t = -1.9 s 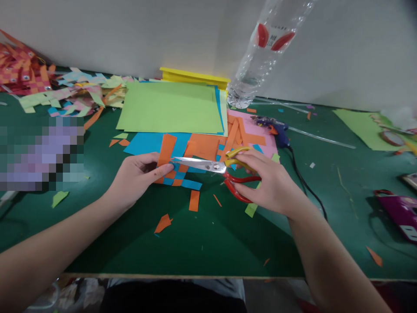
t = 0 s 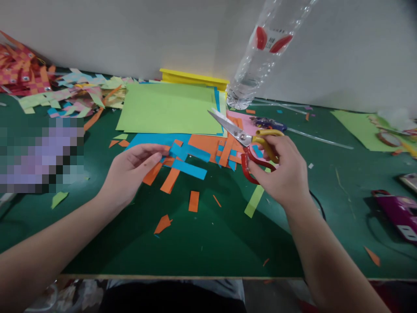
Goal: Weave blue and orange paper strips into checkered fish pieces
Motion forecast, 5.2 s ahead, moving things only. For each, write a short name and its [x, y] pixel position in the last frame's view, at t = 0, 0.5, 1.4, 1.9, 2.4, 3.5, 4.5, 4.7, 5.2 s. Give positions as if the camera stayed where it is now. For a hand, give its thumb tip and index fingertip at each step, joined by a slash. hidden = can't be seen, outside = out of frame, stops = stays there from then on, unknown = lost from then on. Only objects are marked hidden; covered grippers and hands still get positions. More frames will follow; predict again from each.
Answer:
scissors with red and yellow handles: [247, 141] [221, 169] [214, 180] [212, 180] [221, 169] [219, 168] [217, 171] [221, 164] [240, 147]
blue and orange woven paper fish: [176, 160] [168, 173] [169, 180] [170, 179] [175, 162] [174, 158] [178, 158] [177, 157] [173, 153]
left hand: [163, 155]/[165, 150] [167, 162]/[166, 155] [170, 168]/[170, 164] [170, 169]/[171, 164] [149, 140]/[154, 139] [168, 162]/[166, 162] [173, 166]/[172, 166] [172, 164]/[172, 164] [168, 161]/[169, 163]
right hand: [249, 159]/[255, 141] [230, 179]/[229, 161] [226, 187]/[219, 170] [224, 185]/[218, 171] [233, 175]/[229, 160] [229, 178]/[227, 160] [229, 178]/[224, 164] [231, 175]/[227, 160] [239, 165]/[240, 148]

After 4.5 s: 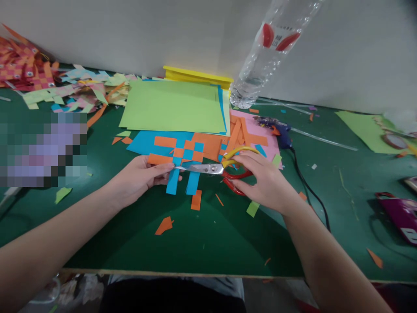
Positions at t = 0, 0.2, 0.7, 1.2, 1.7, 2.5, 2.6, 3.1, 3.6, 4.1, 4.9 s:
scissors with red and yellow handles: [220, 170] [224, 163] [244, 146] [279, 129] [270, 140] [223, 167] [222, 169] [221, 170] [220, 170] [219, 170] [238, 148]
blue and orange woven paper fish: [182, 156] [180, 155] [177, 151] [173, 146] [172, 145] [178, 153] [178, 153] [178, 154] [180, 155] [180, 156] [182, 167]
left hand: [176, 164]/[175, 164] [175, 162]/[176, 162] [172, 159]/[172, 161] [168, 156]/[168, 158] [167, 152]/[165, 156] [171, 159]/[173, 159] [171, 159]/[173, 159] [173, 161]/[177, 161] [174, 163]/[176, 162] [174, 164]/[176, 164] [178, 164]/[170, 145]
right hand: [232, 178]/[227, 163] [234, 174]/[231, 159] [243, 164]/[243, 147] [270, 145]/[260, 143] [264, 150]/[251, 154] [230, 180]/[232, 159] [229, 180]/[231, 161] [228, 180]/[230, 162] [227, 180]/[227, 163] [228, 179]/[226, 162] [243, 163]/[246, 151]

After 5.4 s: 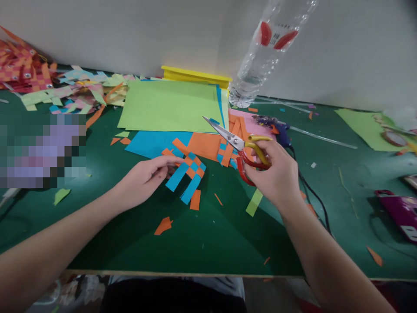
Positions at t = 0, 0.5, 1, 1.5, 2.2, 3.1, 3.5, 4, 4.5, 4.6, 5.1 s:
scissors with red and yellow handles: [240, 145] [247, 141] [244, 147] [234, 152] [225, 163] [226, 163] [229, 158] [239, 151] [224, 163] stops
blue and orange woven paper fish: [188, 168] [181, 165] [173, 160] [172, 162] [180, 170] [179, 167] [180, 163] [170, 154] stops
left hand: [171, 170]/[184, 163] [166, 160]/[169, 161] [164, 155]/[158, 158] [167, 156]/[161, 158] [176, 166]/[170, 149] [174, 172]/[169, 169] [172, 165]/[167, 165] [164, 156]/[160, 155] [160, 157]/[159, 156] stops
right hand: [243, 160]/[248, 149] [239, 163]/[249, 146] [234, 167]/[249, 146] [232, 172]/[238, 151] [232, 178]/[230, 163] [234, 177]/[231, 163] [233, 175]/[233, 156] [233, 172]/[241, 149] [232, 175]/[231, 159] stops

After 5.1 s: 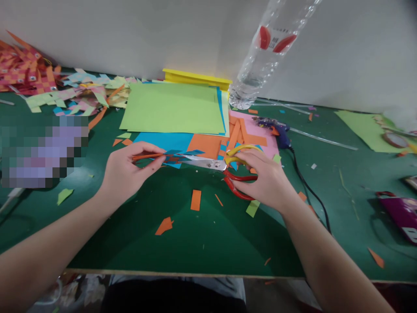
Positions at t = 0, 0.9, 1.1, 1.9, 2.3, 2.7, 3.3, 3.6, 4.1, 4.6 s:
blue and orange woven paper fish: [171, 158] [175, 161] [174, 160] [174, 162] [174, 163] [174, 164] stops
left hand: [161, 158]/[162, 156] [168, 162]/[165, 161] [168, 162]/[165, 159] [169, 162]/[166, 161] [168, 162]/[165, 160] [168, 163]/[165, 161] [169, 163]/[164, 162] [168, 163]/[164, 162] [170, 164]/[167, 164] [170, 165]/[168, 164]

